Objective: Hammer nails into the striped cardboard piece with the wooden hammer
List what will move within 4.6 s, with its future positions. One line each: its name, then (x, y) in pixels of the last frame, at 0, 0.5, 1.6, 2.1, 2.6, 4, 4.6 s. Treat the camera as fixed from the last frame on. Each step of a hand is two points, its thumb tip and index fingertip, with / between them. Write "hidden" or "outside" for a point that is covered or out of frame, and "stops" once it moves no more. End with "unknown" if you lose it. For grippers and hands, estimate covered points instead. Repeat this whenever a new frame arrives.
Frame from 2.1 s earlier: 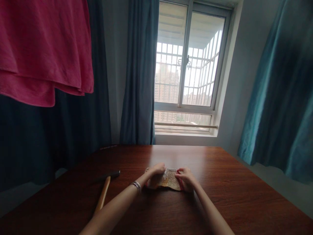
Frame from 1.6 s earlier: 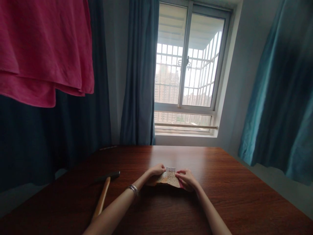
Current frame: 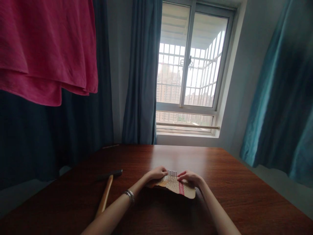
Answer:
striped cardboard piece: (172, 183) (176, 185) (214, 179) (241, 189) (239, 187) hidden (236, 183)
left hand: (170, 174)/(165, 178) (172, 176)/(166, 180) (158, 167)/(157, 165) (159, 169)/(157, 166) (158, 170)/(158, 166) (157, 172)/(158, 167) (157, 172)/(158, 168)
right hand: (178, 179)/(177, 181) (182, 180)/(180, 180) (221, 180)/(218, 178) (252, 189)/(253, 191) (238, 185)/(237, 180) unknown

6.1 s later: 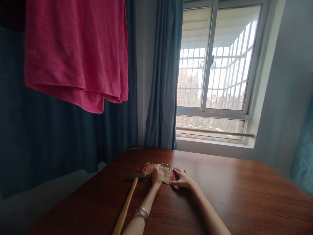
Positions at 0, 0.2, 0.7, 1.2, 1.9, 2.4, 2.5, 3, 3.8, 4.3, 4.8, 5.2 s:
metal nail: hidden hidden hidden hidden hidden (174, 166) (174, 166) (174, 167) (165, 189) stops
left hand: (159, 170)/(161, 164) (160, 169)/(162, 166) (161, 168)/(163, 167) (163, 168)/(165, 168) (164, 167)/(164, 168) (164, 167)/(165, 168) (164, 167)/(165, 168) (162, 164)/(163, 165) (160, 189)/(158, 188) (162, 166)/(164, 164) (164, 167)/(166, 166) (164, 167)/(166, 167)
right hand: (172, 185)/(172, 169) (174, 184)/(175, 168) (176, 182)/(176, 168) (171, 169)/(171, 166) (172, 169)/(172, 167) (172, 168)/(173, 166) (173, 167)/(173, 165) (173, 167)/(173, 166) (167, 187)/(168, 187) (170, 166)/(171, 164) stops

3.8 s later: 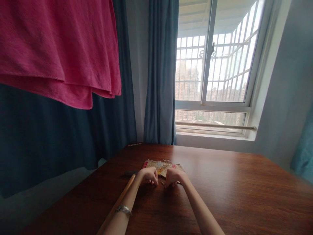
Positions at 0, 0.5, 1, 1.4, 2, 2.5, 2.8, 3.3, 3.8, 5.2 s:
left hand: (158, 186)/(156, 185) (160, 162)/(162, 160) (162, 163)/(164, 162) (163, 163)/(165, 163) (163, 162)/(164, 163) (160, 172)/(159, 174) (161, 181)/(158, 181) (162, 163)/(163, 163) (164, 164)/(166, 162) (159, 177)/(156, 177)
right hand: (166, 183)/(167, 183) (169, 162)/(169, 160) (168, 163)/(169, 162) (169, 164)/(170, 162) (169, 163)/(169, 161) (169, 168)/(168, 167) (165, 181)/(165, 181) (168, 162)/(169, 160) unknown

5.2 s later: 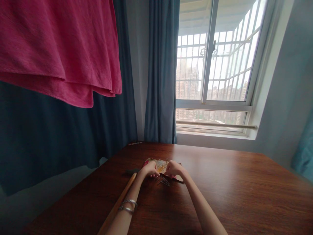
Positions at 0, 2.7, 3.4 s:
left hand: (160, 175)/(157, 176) (157, 175)/(155, 176) (123, 200)/(121, 186)
right hand: (166, 172)/(166, 171) (158, 178)/(158, 176) (172, 172)/(173, 167)

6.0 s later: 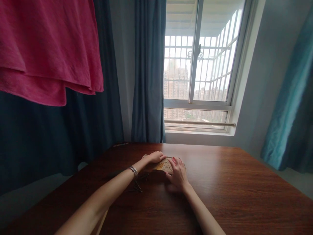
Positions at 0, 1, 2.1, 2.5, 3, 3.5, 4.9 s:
striped cardboard piece: (164, 166) (181, 183) stops
metal nail: (147, 178) (147, 178) (147, 178) (147, 178) (147, 178) (147, 178) (182, 170)
left hand: (166, 157)/(163, 160) (188, 174)/(187, 176) (182, 180)/(183, 180) (180, 183)/(183, 182) (174, 183)/(178, 178) (144, 179)/(143, 180) (182, 171)/(182, 171)
right hand: (167, 173)/(169, 160) (193, 200)/(191, 170) (195, 187)/(194, 177) (194, 178)/(195, 178) (196, 175)/(196, 173) (201, 172)/(200, 171) (193, 181)/(192, 172)

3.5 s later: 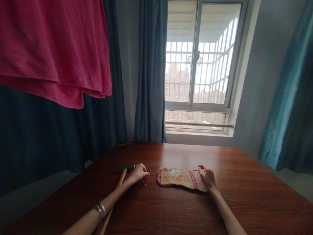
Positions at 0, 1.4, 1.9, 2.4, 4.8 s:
metal nail: (150, 172) (181, 166) (181, 168) stops
left hand: (148, 173)/(147, 174) (181, 166)/(182, 167) (181, 168)/(182, 169) (181, 169)/(182, 169) (180, 172)/(182, 173)
right hand: (199, 167)/(198, 167) (191, 175)/(190, 168) (190, 181)/(190, 170) (190, 181)/(191, 171) unknown

